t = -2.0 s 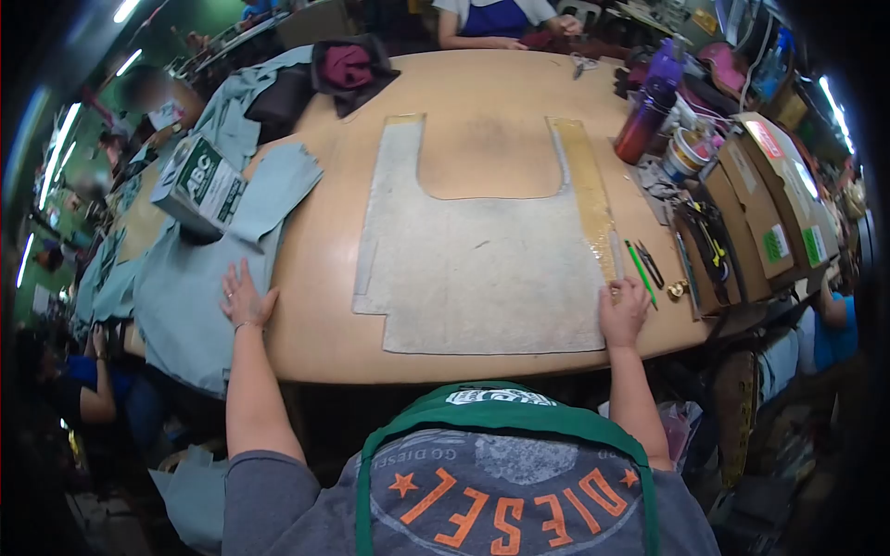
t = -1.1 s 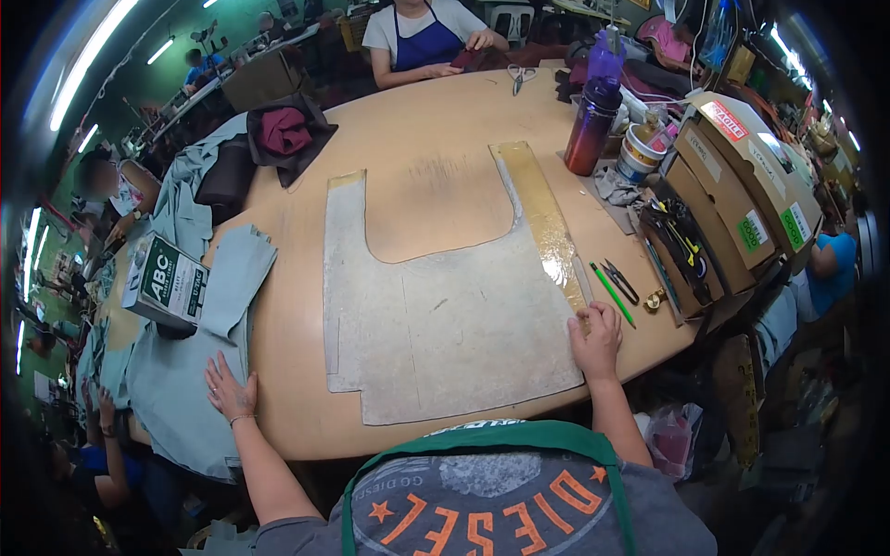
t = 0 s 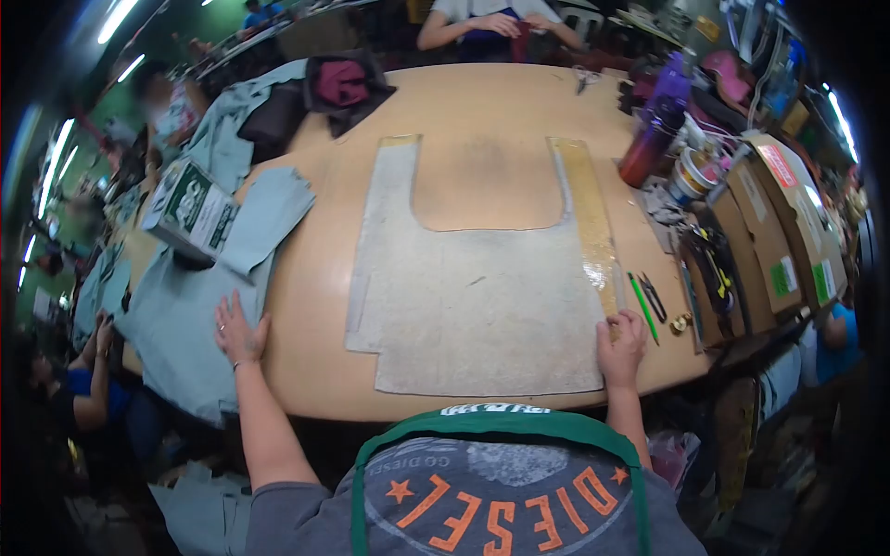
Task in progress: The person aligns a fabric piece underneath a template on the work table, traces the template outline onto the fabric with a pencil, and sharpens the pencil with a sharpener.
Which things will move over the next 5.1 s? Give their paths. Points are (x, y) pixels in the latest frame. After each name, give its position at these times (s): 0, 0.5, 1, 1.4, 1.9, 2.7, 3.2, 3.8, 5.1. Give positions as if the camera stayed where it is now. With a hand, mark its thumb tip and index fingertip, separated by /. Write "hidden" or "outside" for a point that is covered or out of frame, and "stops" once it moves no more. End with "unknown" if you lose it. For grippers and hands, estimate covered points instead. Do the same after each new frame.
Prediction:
left hand: (265, 319)/(234, 292) (261, 309)/(232, 294) (262, 309)/(233, 294) (263, 309)/(233, 294) (237, 293)/(228, 290) (286, 228)/(285, 223) (286, 223)/(286, 221) (274, 210)/(270, 211) (255, 198)/(258, 202)
right hand: (603, 327)/(613, 322) (603, 326)/(611, 322) (603, 325)/(611, 321) (606, 324)/(614, 320) (614, 322)/(619, 319) (623, 322)/(626, 322) stops

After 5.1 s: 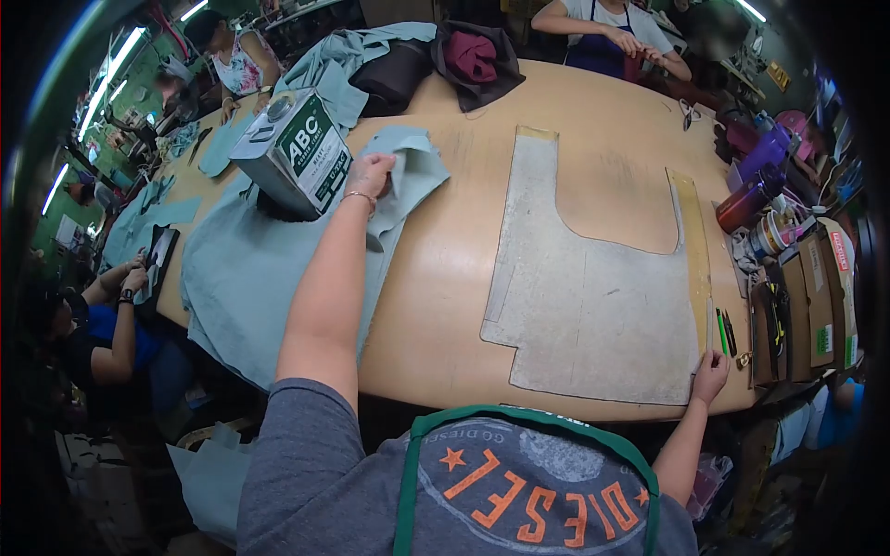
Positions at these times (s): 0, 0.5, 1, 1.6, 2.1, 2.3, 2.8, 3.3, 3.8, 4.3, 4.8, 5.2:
light blue U-shaped fabric piece: (261, 267) (283, 262) (455, 285) (598, 284) (598, 284) (600, 283) (594, 279) (598, 307) (627, 267) (615, 208) (590, 259) (591, 304)
left hand: (393, 155)/(393, 160) (204, 180)/(210, 177) (438, 313)/(442, 294) (439, 329)/(435, 320) (564, 374)/(563, 346) (607, 399)/(618, 354) (615, 377)/(611, 373) (565, 309)/(571, 305) (541, 145)/(555, 141) (472, 161)/(480, 147) (533, 289)/(491, 249) (467, 251)/(449, 241)
right hand: (710, 351)/(712, 354) (711, 348)/(715, 350) (425, 290)/(410, 272) (696, 319)/(698, 315) (658, 339)/(671, 332) (646, 351)/(660, 333) (647, 348)/(661, 326) (676, 347)/(679, 341) (768, 249)/(766, 251) (743, 277)/(745, 276) (673, 314)/(691, 288) (687, 373)/(697, 351)

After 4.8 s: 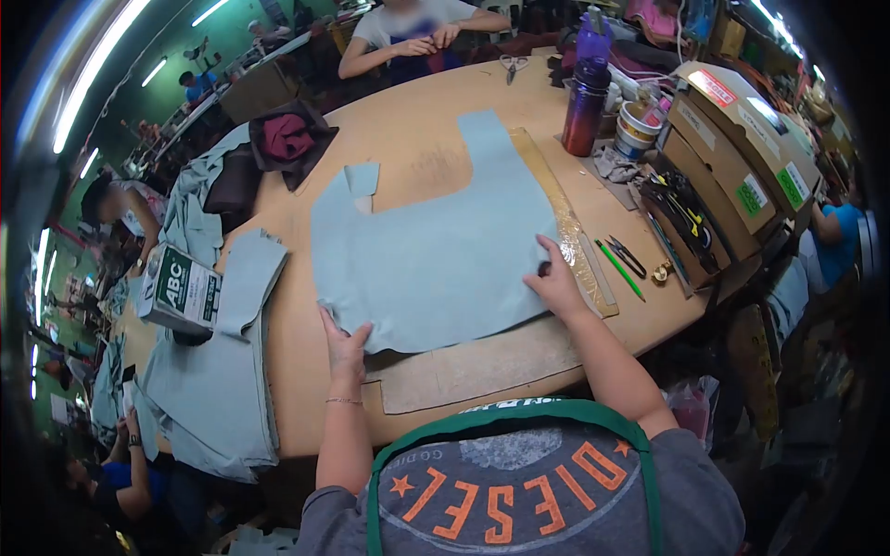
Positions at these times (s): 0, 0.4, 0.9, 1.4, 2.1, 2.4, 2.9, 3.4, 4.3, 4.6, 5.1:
U-shaped cardboard template: (480, 367) (480, 367) (480, 367) (480, 367) (480, 367) (480, 367) (587, 343) (568, 276) (648, 176) (647, 181) (637, 181)
light blue U-shaped fabric piece: (438, 264) (457, 305) (462, 303) (469, 310) (450, 306) (462, 311) (460, 313) (433, 325) (444, 319) (492, 301) (471, 291)
left hand: (367, 324)/(325, 306) (298, 320)/(293, 315) (332, 214)/(317, 217) (353, 205)/(338, 193) (337, 273)/(322, 260) (345, 333)/(328, 320) (333, 337)/(317, 321) (346, 352)/(324, 338) (393, 252)/(378, 237) (497, 196)/(482, 186) (466, 176)/(447, 164)
right hand: (525, 278)/(538, 240) (577, 328)/(579, 299) (493, 331)/(496, 301) unknown

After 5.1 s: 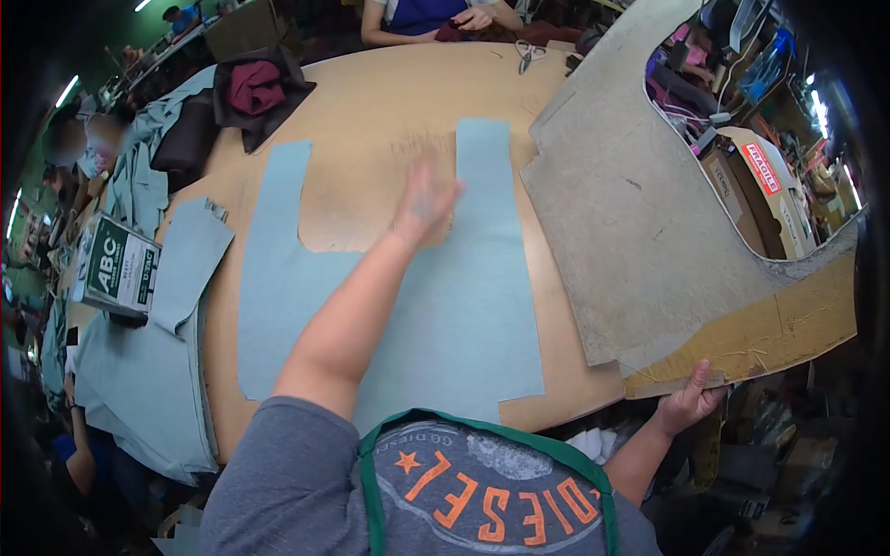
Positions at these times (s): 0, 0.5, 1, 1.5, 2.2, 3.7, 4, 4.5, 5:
U-shaped cardboard template: (667, 257) (697, 338) (712, 365) (684, 437) (579, 416) (381, 337) (370, 326) (385, 329) (367, 330)
light blue U-shaped fabric piece: (438, 317) (386, 319) (393, 317) (385, 281) (372, 222) stops
left hand: (458, 181)/(437, 159) (482, 406)/(481, 393) (513, 411)/(518, 382) unknown
right hand: (706, 367)/(723, 354) (739, 454)/(757, 438) (782, 454)/(792, 433) unknown

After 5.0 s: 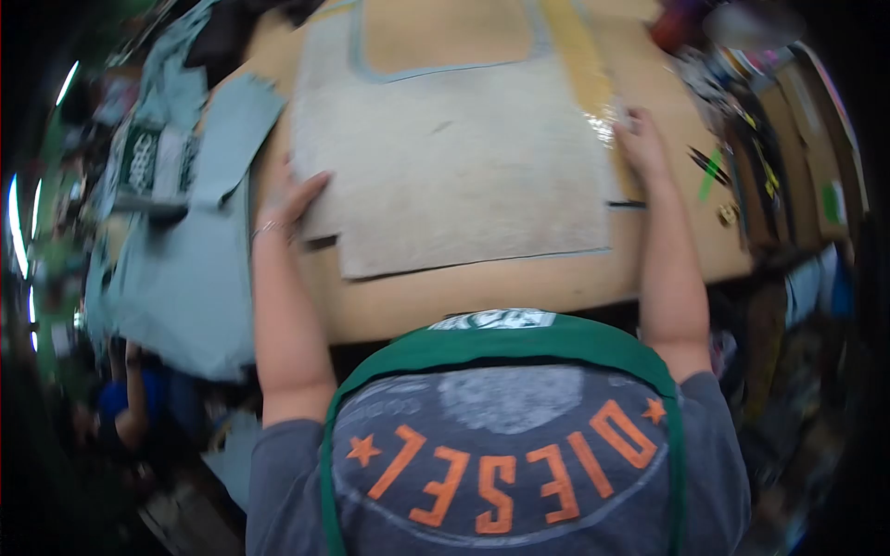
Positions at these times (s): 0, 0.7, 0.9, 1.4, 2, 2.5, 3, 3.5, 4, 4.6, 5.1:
U-shaped cardboard template: (459, 153) (458, 139) (459, 138) (455, 138) (456, 146) (461, 139) stops
green pencil: (709, 174) (709, 174) (709, 174) (709, 174) (709, 174) (709, 174) (709, 174) (709, 174) (702, 158) (416, 174) (432, 157)
left hand: (330, 176)/(293, 154) (316, 142)/(294, 134) (325, 145)/(303, 136) (323, 151)/(301, 134) (324, 149)/(305, 135) (320, 154)/(290, 129) (640, 219)/(656, 154) (515, 165)/(518, 119) (489, 205)/(484, 158) (317, 198)/(313, 175) (319, 207)/(297, 172)
right hand: (613, 124)/(625, 113) (607, 120)/(623, 113) (606, 119)/(622, 113) (606, 123)/(626, 114) (601, 130)/(624, 119) (612, 134)/(631, 124) (622, 76)/(623, 66) (623, 116)/(626, 110) (694, 176)/(704, 175) (380, 194)/(389, 189) (400, 162)/(407, 157)

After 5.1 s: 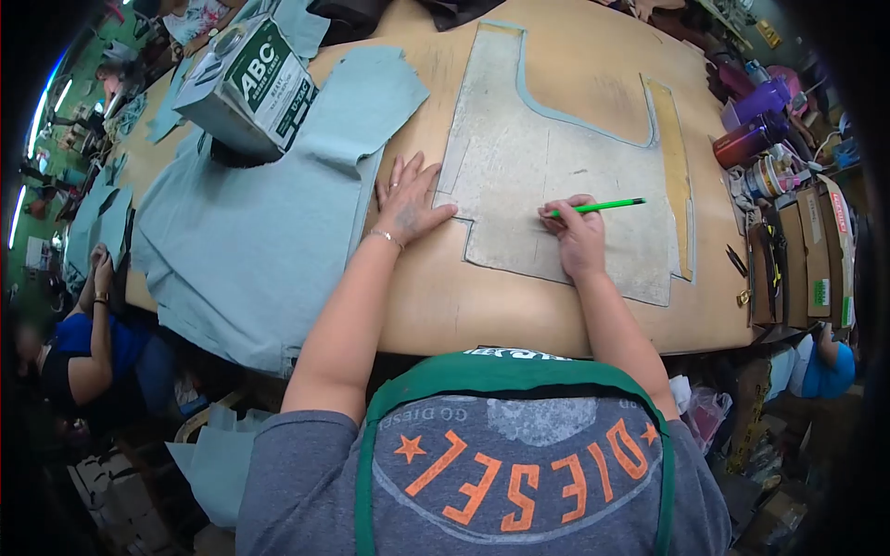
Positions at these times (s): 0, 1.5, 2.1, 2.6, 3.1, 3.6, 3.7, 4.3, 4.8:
green pencil: (595, 207) (602, 198) (591, 198) (489, 197) (493, 195) (507, 196) (483, 194) (497, 191) (486, 188)
left hand: (451, 212)/(435, 169) (447, 203)/(433, 197) (442, 198)/(428, 173) (446, 204)/(423, 156) (443, 207)/(423, 156) unknown
right hand: (561, 201)/(564, 199) (587, 194)/(578, 193) (578, 191)/(557, 202) (457, 201)/(458, 203) (461, 202)/(464, 206) (473, 205)/(476, 209) (452, 204)/(456, 207) (467, 214)/(476, 212) (467, 214)/(470, 208)

